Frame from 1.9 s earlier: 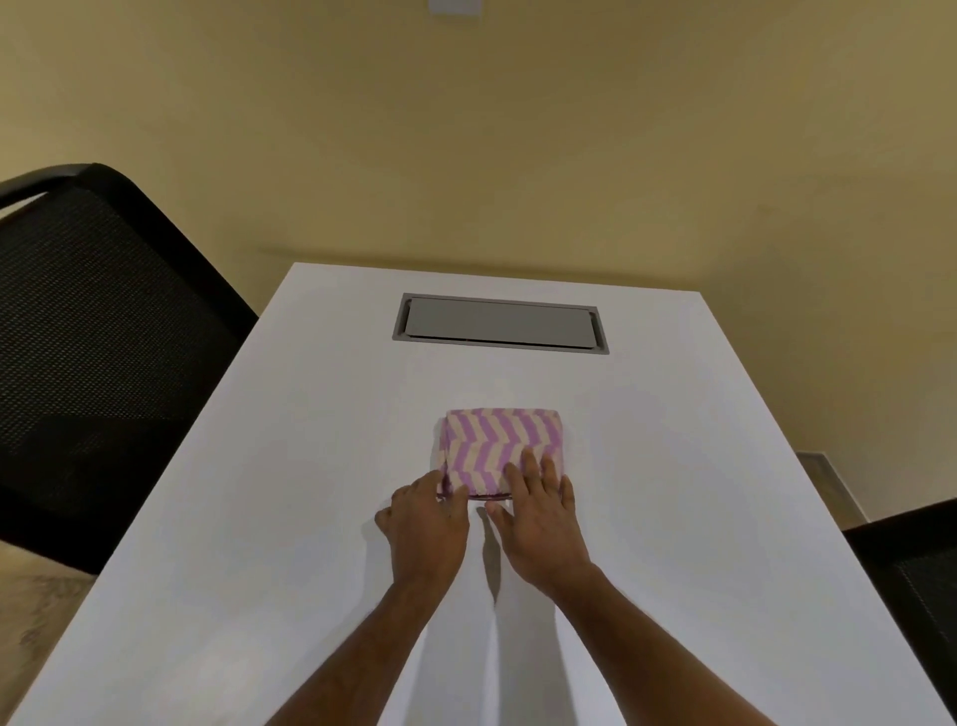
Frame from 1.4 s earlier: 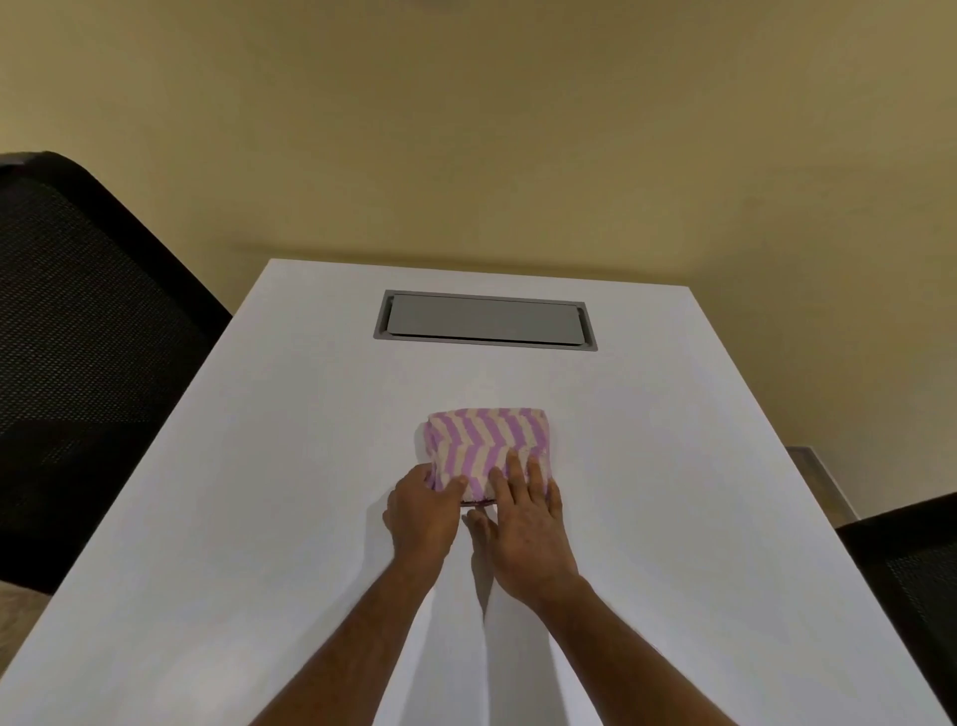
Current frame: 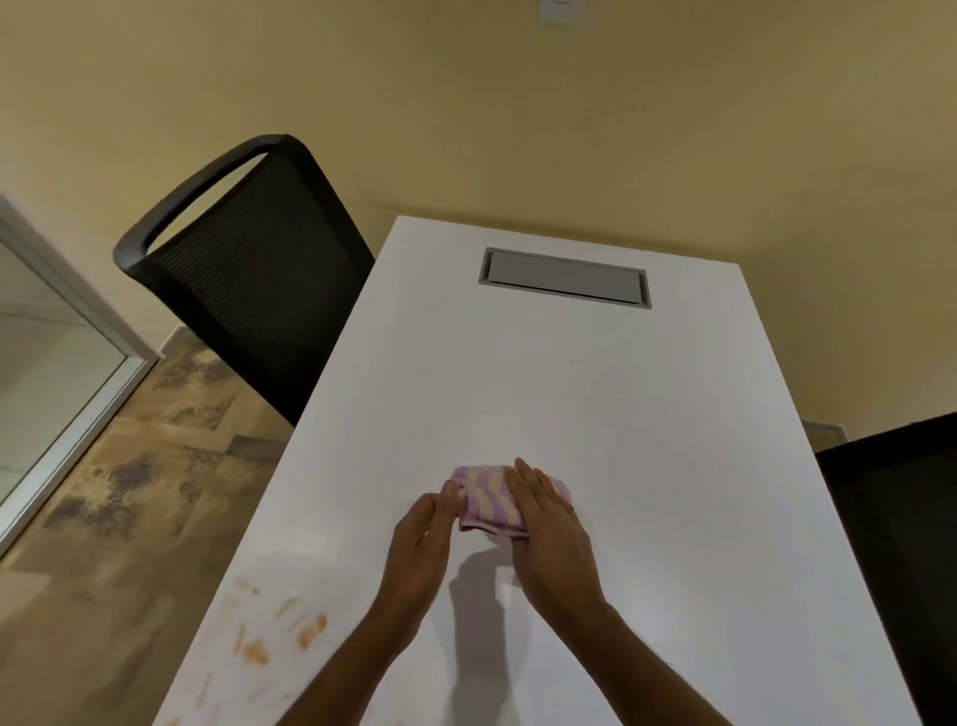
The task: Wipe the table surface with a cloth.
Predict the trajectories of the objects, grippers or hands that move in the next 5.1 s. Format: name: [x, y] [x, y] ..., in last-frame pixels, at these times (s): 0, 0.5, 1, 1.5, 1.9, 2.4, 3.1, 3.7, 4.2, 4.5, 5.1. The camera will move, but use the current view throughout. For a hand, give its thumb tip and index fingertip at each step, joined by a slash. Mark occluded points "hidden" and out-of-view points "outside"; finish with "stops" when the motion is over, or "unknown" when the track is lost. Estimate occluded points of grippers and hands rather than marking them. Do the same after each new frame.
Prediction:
pink and cream zigzag cloth: [507, 500] [461, 606] outside outside outside outside outside outside outside outside outside
left hand: [450, 489]/[472, 506] [335, 670]/[337, 603] outside outside outside outside outside outside outside outside outside
right hand: [516, 531]/[511, 475] [468, 634]/[484, 571] outside outside outside outside outside outside outside outside outside

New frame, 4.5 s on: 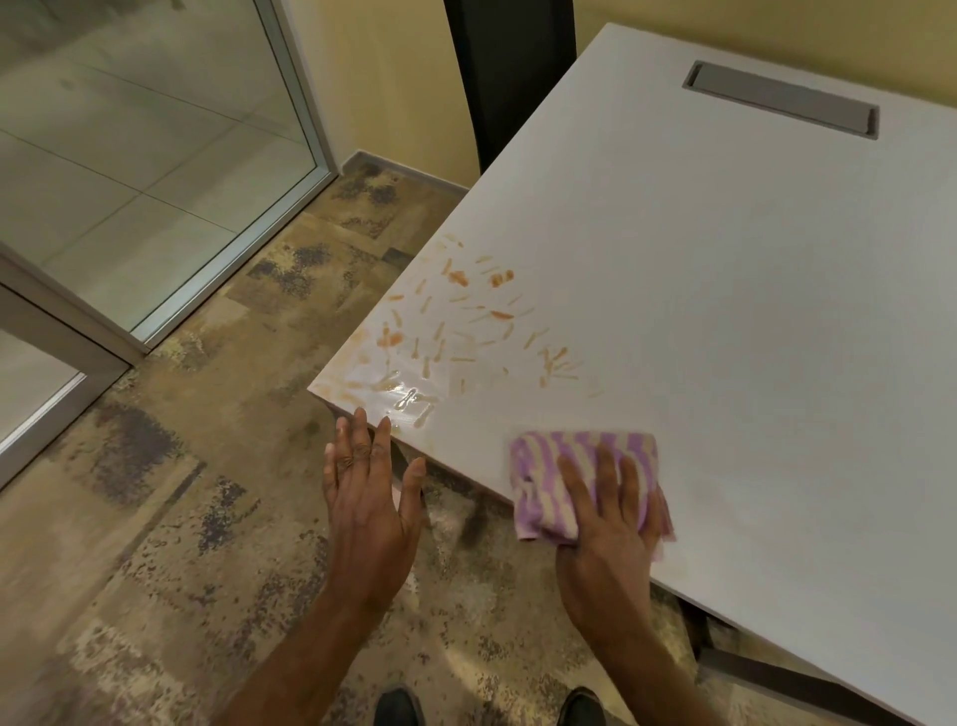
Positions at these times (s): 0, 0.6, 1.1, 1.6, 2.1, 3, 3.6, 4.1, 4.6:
pink and cream zigzag cloth: [588, 486] [477, 409] [468, 454] [458, 396] [358, 375] [449, 390] [380, 373] [471, 368] [415, 336]
left hand: [413, 464]/[380, 417] [368, 455]/[339, 410] [347, 456]/[317, 415] [314, 445]/[285, 408] [267, 448]/[249, 408] [286, 431]/[265, 392] [299, 399]/[278, 358] [326, 365]/[307, 327] [321, 329]/[305, 299]
right hand: [563, 544]/[569, 465] [430, 439]/[449, 369] [442, 496]/[447, 429] [423, 435]/[434, 362] [337, 424]/[322, 360] [417, 430]/[430, 361] [353, 417]/[355, 360] [446, 400]/[461, 345] [393, 382]/[387, 320]

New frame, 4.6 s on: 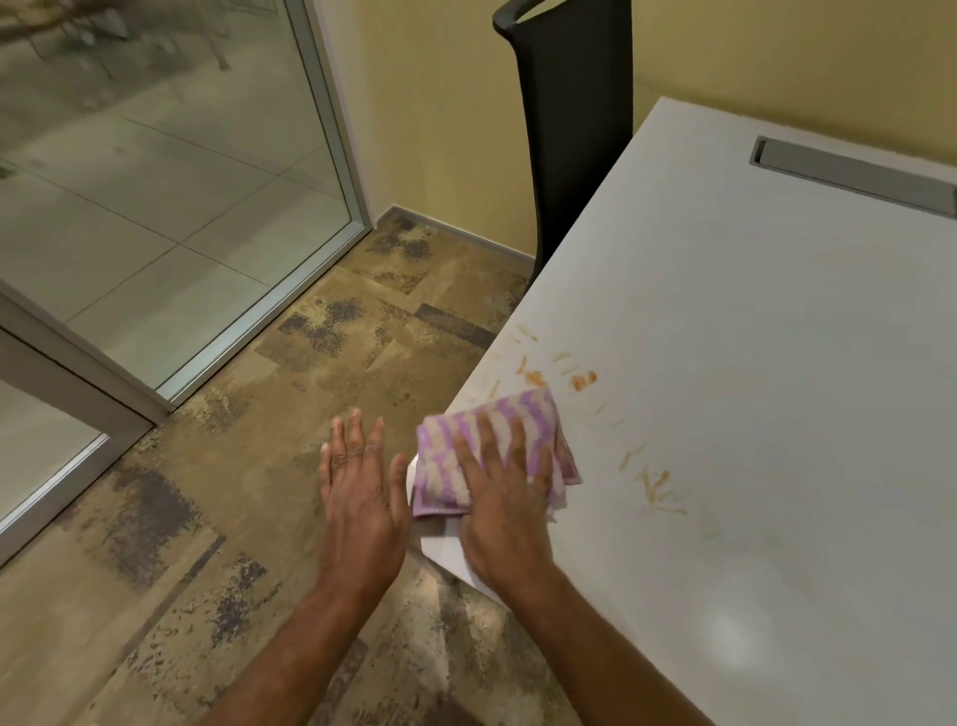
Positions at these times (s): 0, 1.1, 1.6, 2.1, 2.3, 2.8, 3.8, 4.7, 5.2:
pink and cream zigzag cloth: [493, 454] [587, 501] [708, 558] [633, 430] [578, 432] [649, 494] [493, 406] [568, 360] [541, 374]
left hand: [398, 459]/[376, 416] [471, 442]/[453, 401] [489, 443]/[471, 399] [483, 441]/[466, 398] [476, 435]/[463, 393] [460, 423]/[449, 384] [417, 388]/[409, 354] [474, 363]/[470, 331] [457, 344]/[455, 313]
right hand: [468, 509]/[462, 434] [557, 541]/[556, 469] [660, 592]/[686, 530] [600, 457]/[608, 411] [547, 462]/[551, 408] [612, 525]/[634, 479] [457, 453]/[468, 384] [526, 384]/[561, 329] [505, 399]/[520, 362]

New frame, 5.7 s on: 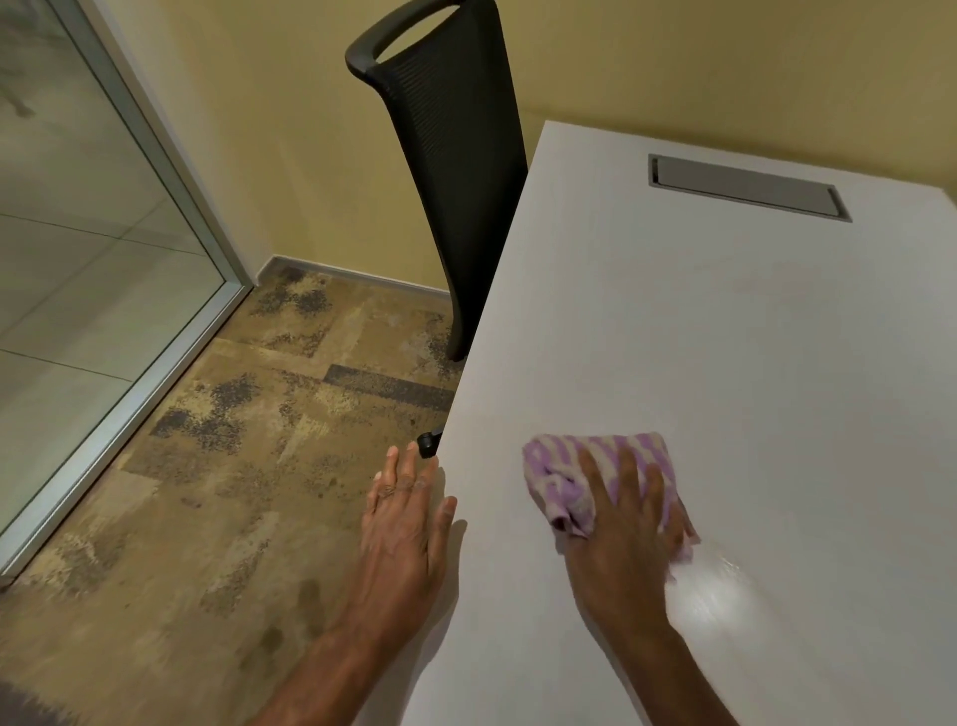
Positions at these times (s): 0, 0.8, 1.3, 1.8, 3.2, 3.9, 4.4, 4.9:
pink and cream zigzag cloth: [604, 488] [496, 511] [548, 457] [539, 412] outside outside [470, 718] [517, 529]
left hand: [445, 499]/[434, 452] [448, 453]/[419, 400] [481, 465]/[454, 414] [481, 490]/[452, 433] [567, 617]/[521, 537] [424, 664]/[393, 581] [367, 657]/[346, 574] [442, 584]/[418, 514]
right hand: [560, 519]/[594, 458] [438, 586]/[446, 507] [505, 528]/[516, 459] [501, 450]/[518, 384] outside outside outside/[401, 684] [460, 569]/[483, 493]

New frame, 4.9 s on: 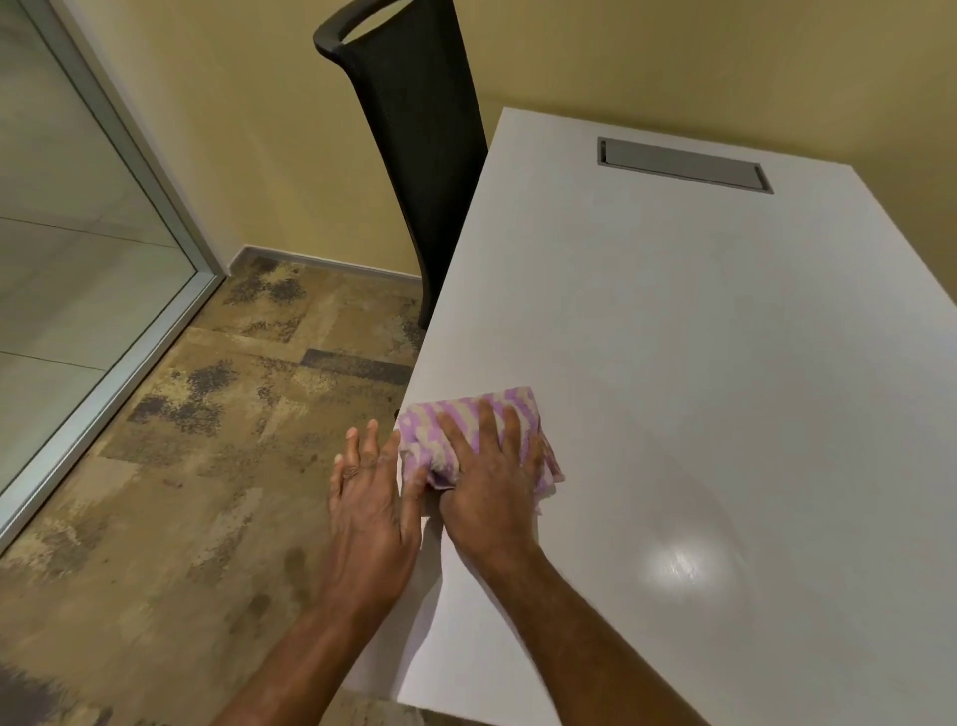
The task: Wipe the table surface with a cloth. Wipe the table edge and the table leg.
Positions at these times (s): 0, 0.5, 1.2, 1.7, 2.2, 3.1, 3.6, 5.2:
pink and cream zigzag cloth: [478, 442] [555, 374] [671, 451] [756, 599] [762, 710] outside outside hidden
left hand: [412, 469]/[392, 423] [476, 426]/[452, 389] [527, 455]/[499, 412] [546, 514]/[515, 455] [492, 583]/[469, 512] outside/[509, 665] outside unknown
right hand: [430, 477]/[448, 413] [517, 394]/[533, 343] [636, 473]/[651, 433] [719, 634]/[738, 568] outside/[733, 673] outside outside unknown

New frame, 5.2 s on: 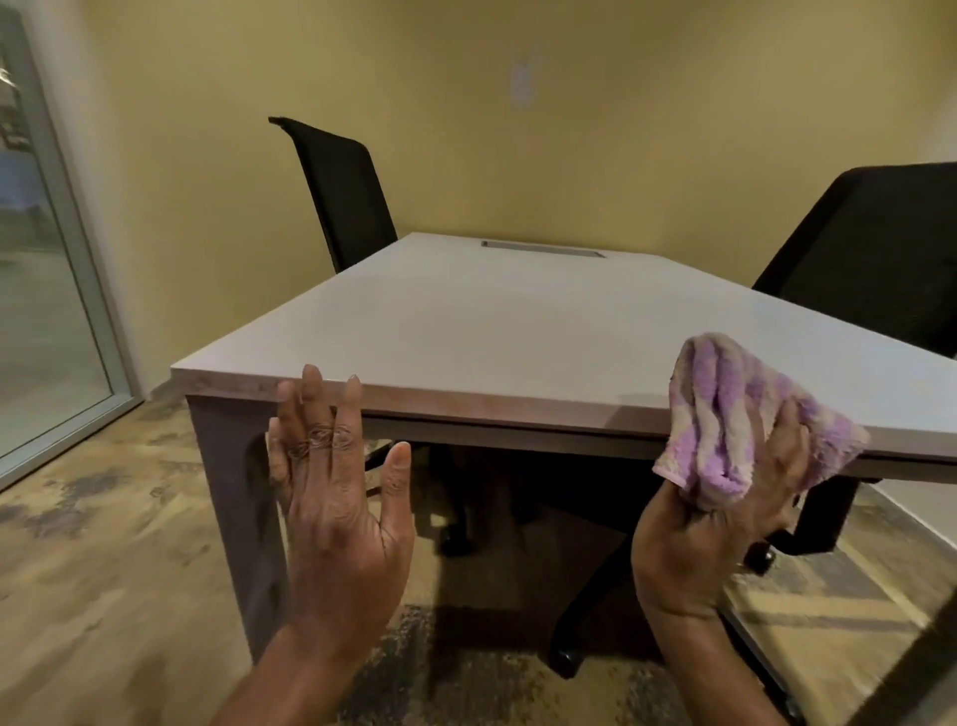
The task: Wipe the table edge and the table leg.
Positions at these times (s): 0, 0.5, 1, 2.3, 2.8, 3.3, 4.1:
pink and cream zigzag cloth: hidden hidden [633, 414] [379, 405] [278, 398] [250, 388] [418, 405]

